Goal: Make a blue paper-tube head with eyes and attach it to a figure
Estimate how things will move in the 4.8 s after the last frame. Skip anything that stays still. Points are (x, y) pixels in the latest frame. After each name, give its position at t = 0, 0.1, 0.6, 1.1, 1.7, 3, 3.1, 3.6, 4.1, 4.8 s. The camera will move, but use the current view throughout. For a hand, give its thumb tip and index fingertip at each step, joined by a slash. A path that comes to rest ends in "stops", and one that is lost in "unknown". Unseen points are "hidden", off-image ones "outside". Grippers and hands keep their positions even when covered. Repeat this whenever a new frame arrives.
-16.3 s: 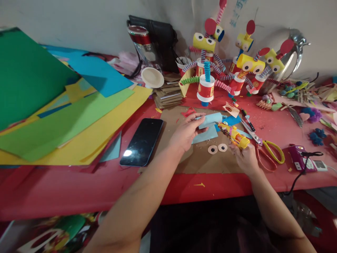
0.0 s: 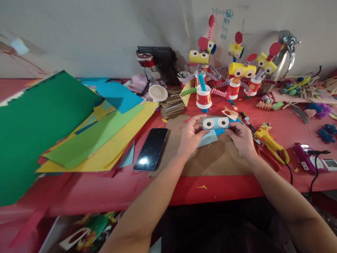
light blue paper tube: (215, 123) (213, 121) (202, 115) (214, 123) (222, 119) (221, 123) (220, 123) (220, 125) (219, 123) (203, 111)
round paper eye: (223, 122) (220, 120) (209, 114) (221, 123) (229, 120) (229, 121) (228, 121) (228, 124) (227, 121) (210, 106)
round paper eye: (209, 124) (206, 122) (196, 116) (207, 124) (216, 119) (214, 121) (213, 121) (213, 125) (213, 120) (195, 110)
left hand: (211, 130)/(206, 116) (208, 128)/(203, 115) (198, 121)/(193, 109) (209, 130)/(204, 115) (218, 129)/(213, 122) (223, 130)/(219, 127) (223, 130)/(219, 128) (220, 129)/(217, 130) (217, 126)/(214, 124) (199, 116)/(196, 117)
right hand: (224, 130)/(225, 128) (226, 128)/(227, 125) (231, 122)/(231, 132) (224, 130)/(223, 127) (230, 124)/(229, 124) (222, 129)/(221, 128) (222, 130)/(221, 130) (221, 130)/(221, 132) (224, 127)/(225, 131) (238, 118)/(234, 124)

